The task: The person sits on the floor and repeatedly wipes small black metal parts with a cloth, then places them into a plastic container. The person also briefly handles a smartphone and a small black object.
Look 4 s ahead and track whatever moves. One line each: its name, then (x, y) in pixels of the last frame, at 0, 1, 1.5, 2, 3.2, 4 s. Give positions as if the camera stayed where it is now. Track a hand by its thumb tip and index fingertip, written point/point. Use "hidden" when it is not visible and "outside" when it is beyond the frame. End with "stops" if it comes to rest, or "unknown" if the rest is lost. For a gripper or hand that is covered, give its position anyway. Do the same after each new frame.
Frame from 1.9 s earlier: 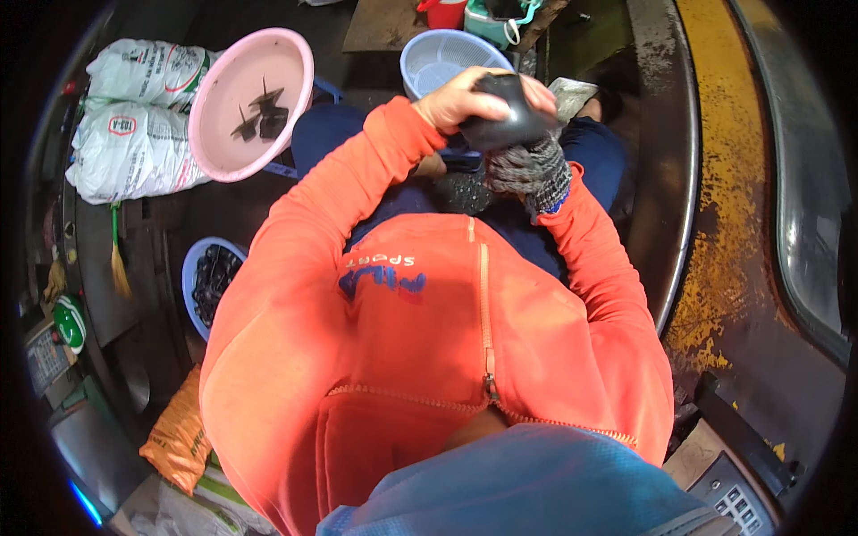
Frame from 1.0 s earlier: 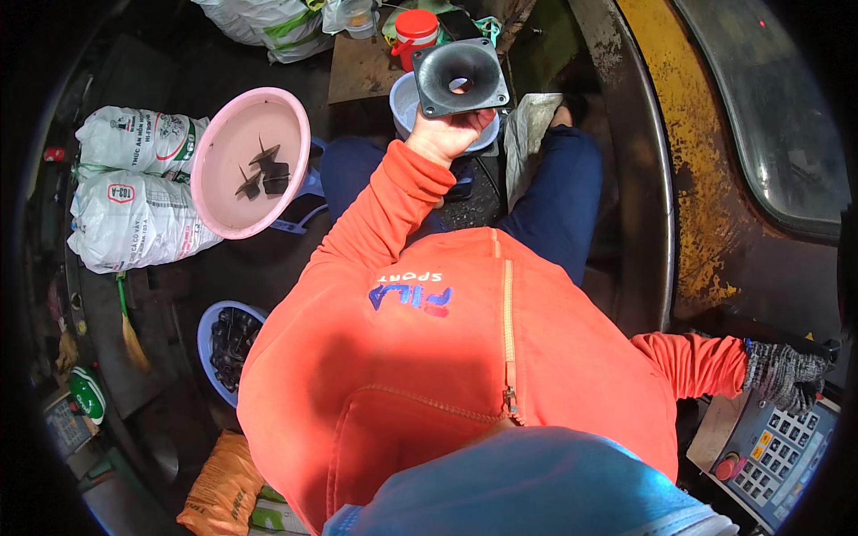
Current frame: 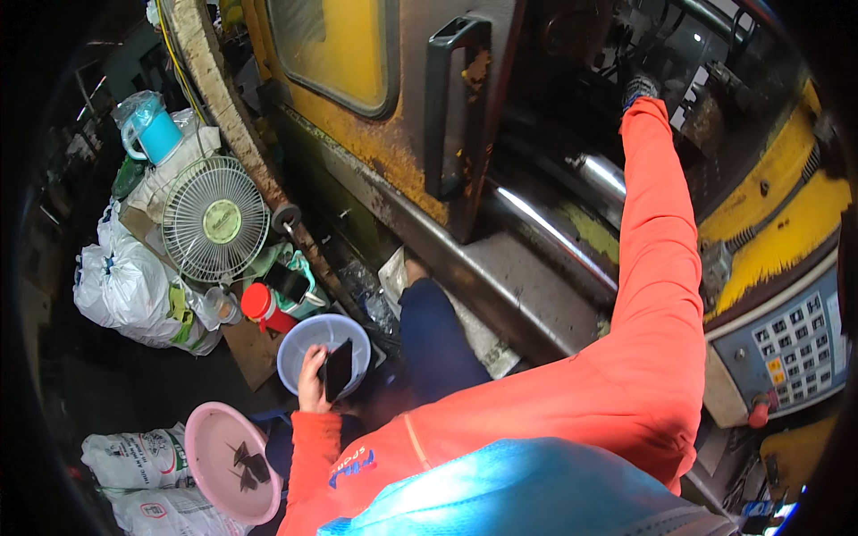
black plastic horn part: (337, 370) (361, 361) (349, 360) (261, 456) (353, 390) (345, 405)
black plastic horn part with sprue: hidden hidden (336, 275) (221, 460) (249, 475) (249, 475)
yellow sliding machine door with window: (369, 80) (369, 80) (369, 80) (387, 75) (444, 84) (509, 105)
left hand: (316, 353)/(316, 341) (357, 341)/(359, 344) (315, 313)/(345, 315) (233, 464)/(236, 454) (353, 387)/(349, 370) (336, 392)/(351, 395)
right hand: (627, 50)/(644, 46) (671, 32)/(666, 31) (383, 272)/(375, 263) (466, 96)/(464, 96) (476, 91)/(480, 82) (705, 152)/(676, 149)

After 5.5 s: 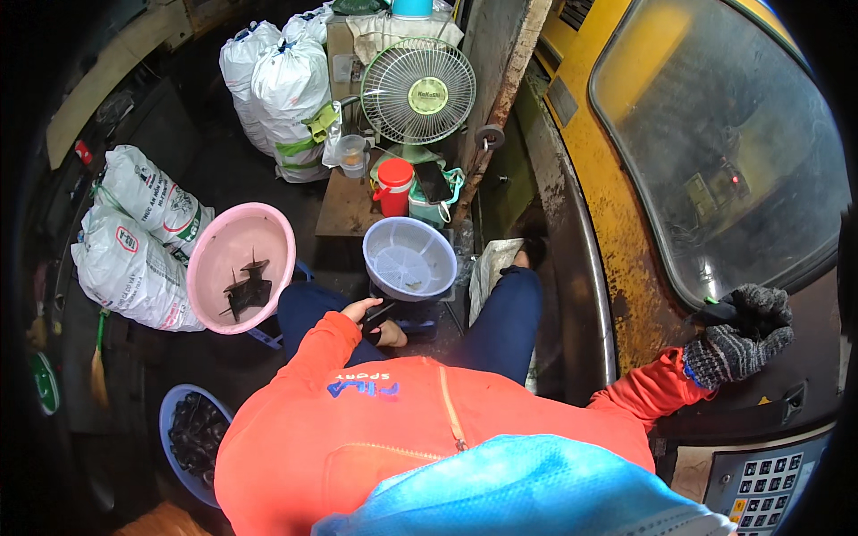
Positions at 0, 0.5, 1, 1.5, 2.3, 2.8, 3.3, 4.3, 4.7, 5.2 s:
black plastic horn part: (377, 315) (373, 311) (369, 316) (416, 265) (448, 268) (433, 289) (450, 271) (380, 245) (426, 254) (391, 268)
yellow sliding machine door with window: (717, 201) (716, 206) (713, 224) (686, 259) stops
green-handled trimming knife: (711, 301) (711, 304) (721, 312) hidden hidden hidden hidden (451, 347) (446, 320) (442, 265)
left hand: (379, 298)/(383, 307) (375, 296)/(380, 306) (372, 298)/(380, 311) (427, 271)/(414, 244) (460, 274)/(439, 244) (445, 300)/(448, 274) (463, 286)/(456, 250) (368, 231)/(401, 224) (402, 255)/(395, 221) (374, 243)/(412, 242)
right hand: (782, 336)/(777, 312) (786, 350)/(783, 325) (794, 362)/(791, 338) (619, 234)/(614, 231) (449, 266)/(437, 254) (418, 305)/(415, 280) (444, 268)/(443, 243) (454, 273)/(433, 277) (451, 257)/(443, 252) (446, 284)/(438, 263)

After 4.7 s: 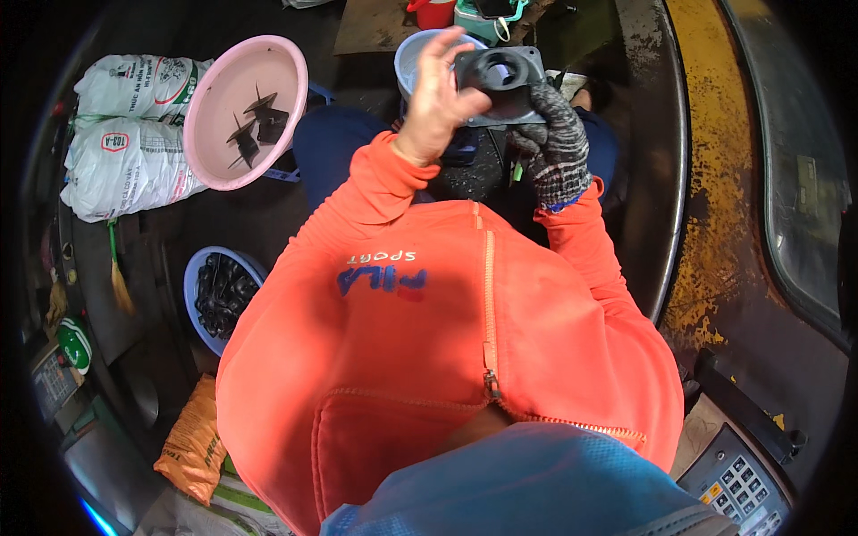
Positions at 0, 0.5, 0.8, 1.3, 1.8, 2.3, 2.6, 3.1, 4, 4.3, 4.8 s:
black plastic horn part: (500, 83) (445, 95) (448, 102) (442, 86) (446, 69) (458, 85) (453, 89) (442, 94) (432, 78) (435, 75) (446, 70)
green-handled trimming knife: (517, 169) (514, 97) (494, 100) (485, 102) (478, 111) (552, 206) (534, 175) (515, 145) (479, 98) (480, 99) (507, 137)
left hand: (472, 82)/(458, 36) (424, 63)/(475, 64) (433, 79)/(479, 76) (426, 77)/(464, 43) (452, 93)/(449, 12) (451, 105)/(453, 23) (478, 132)/(402, 40) (420, 74)/(468, 54) (407, 92)/(452, 17) (422, 91)/(464, 8) (436, 100)/(452, 9)
right hand: (534, 92)/(520, 83) (517, 121)/(508, 94) (506, 118)/(495, 92) (496, 130)/(479, 101) (480, 138)/(469, 99) (498, 102)/(473, 119) (512, 74)/(489, 82) (499, 93)/(491, 62) (499, 130)/(475, 100) (484, 141)/(473, 101) (486, 145)/(473, 102)

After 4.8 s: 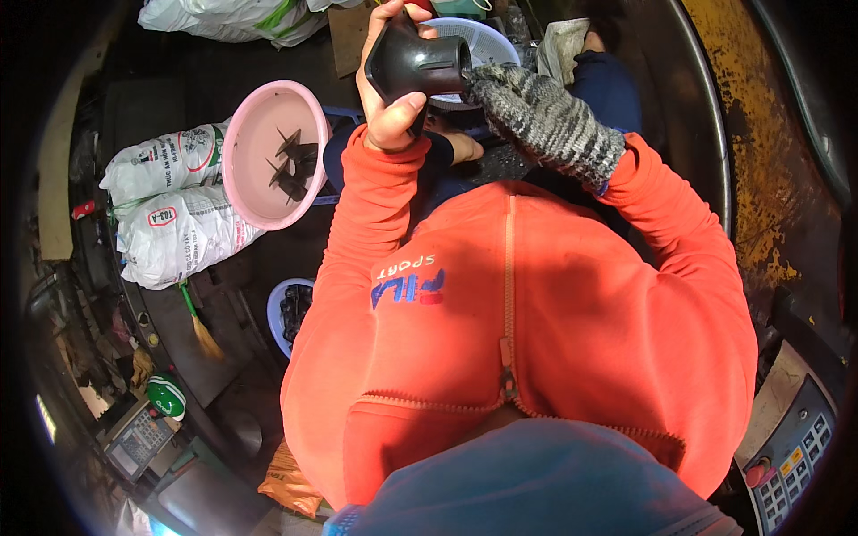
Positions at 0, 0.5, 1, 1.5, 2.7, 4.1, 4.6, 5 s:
black plastic horn part: (414, 64) (437, 74) (445, 85) (370, 55) (346, 74) (296, 324) hidden hidden
green-handled trimming knife: (508, 105) (550, 139) (589, 177) hidden (530, 142) hidden hidden outside
left hand: (414, 97)/(395, 6) (458, 109)/(413, 18) (461, 112)/(450, 63) (333, 70)/(363, 4) (311, 79)/(349, 43) (298, 320)/(294, 321) (380, 98)/(386, 82) (491, 172)/(487, 160)
right hand: (494, 120)/(460, 83) (492, 140)/(473, 107) (537, 53)/(503, 60) (539, 45)/(518, 52) (503, 72)/(495, 77) (503, 61)/(510, 72) (496, 7)/outside outside

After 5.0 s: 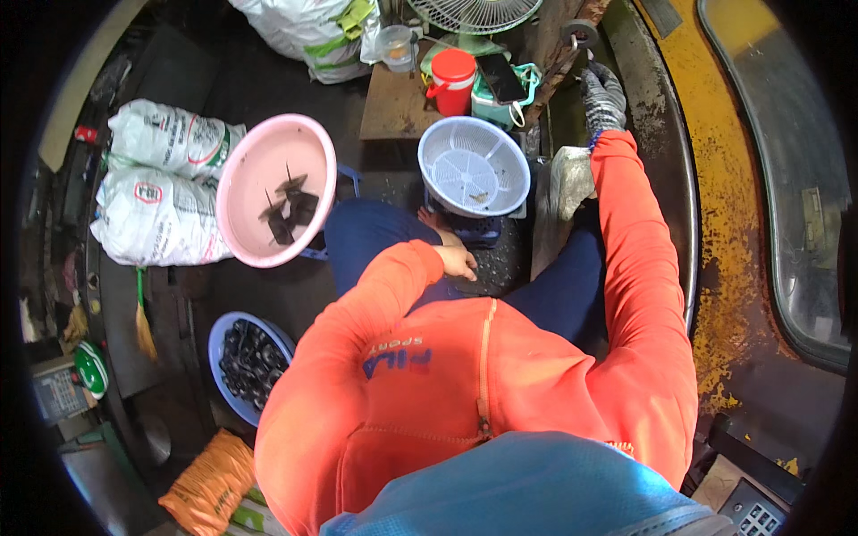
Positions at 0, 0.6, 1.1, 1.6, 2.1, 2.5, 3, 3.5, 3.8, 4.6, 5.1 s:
green-handled trimming knife: (590, 59) (581, 86) hidden hidden hidden hidden hidden hidden hidden hidden hidden
light blue plastic colander: (473, 166) (473, 166) (469, 165) (487, 178) (357, 91) (374, 106) (386, 99) stops
black rectangular plastic bin: hidden hidden hidden (516, 155) (516, 155) (516, 155) (516, 155) (516, 155) (516, 155) (516, 155) (492, 174)
grey knitted work glove: hidden hidden hidden hidden hidden hidden hidden (490, 196) (476, 166) (509, 155) (495, 172)
left hand: (472, 280)/(470, 266) (471, 260)/(473, 257) (447, 183)/(435, 182) (435, 203)/(451, 168) (362, 132)/(356, 129) (369, 129)/(367, 137) (466, 141)/(473, 148) (440, 143)/(448, 157) (422, 123)/(429, 141) (478, 133)/(491, 142) (428, 180)/(417, 171)
right hand: (583, 72)/(587, 68) (582, 83)/(582, 74) (525, 194)/(530, 180) (576, 165)/(575, 149) (563, 180)/(563, 165) (554, 188)/(557, 176) (510, 175)/(502, 166) (479, 176)/(463, 167) (515, 177)/(497, 166) (559, 177)/(564, 160) (560, 182)/(564, 170)

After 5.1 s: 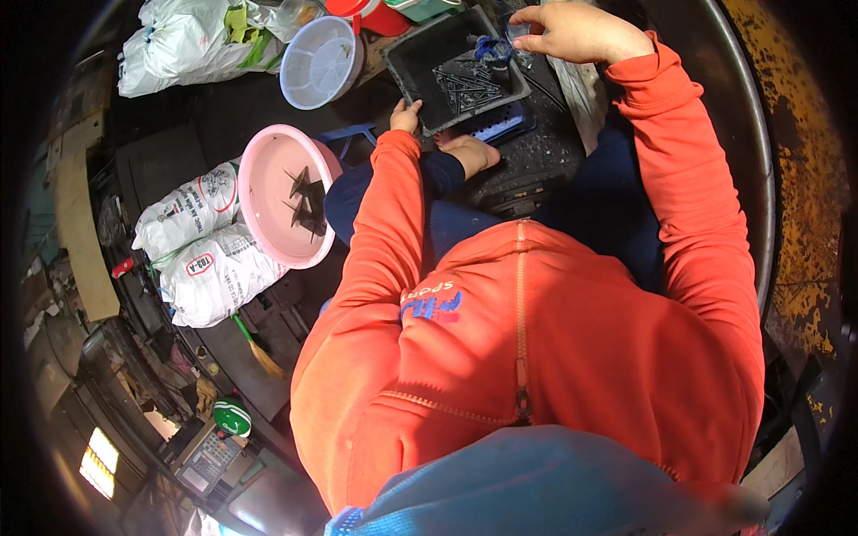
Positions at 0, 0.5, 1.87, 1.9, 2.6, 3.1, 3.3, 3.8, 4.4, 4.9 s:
grey knitted work glove: (483, 56) (461, 86) stops
left hand: (419, 101)/(405, 98) (406, 108)/(404, 107) (408, 106)/(400, 103) (408, 107)/(400, 103) (509, 166)/(501, 142) (522, 162)/(513, 145) (529, 161)/(524, 139) stops
right hand: (520, 46)/(525, 27) (524, 46)/(529, 27) (517, 42)/(519, 24) (517, 44)/(519, 25) (525, 56)/(520, 33) (522, 131)/(509, 106) (524, 152)/(509, 128) (526, 138)/(511, 113) stops

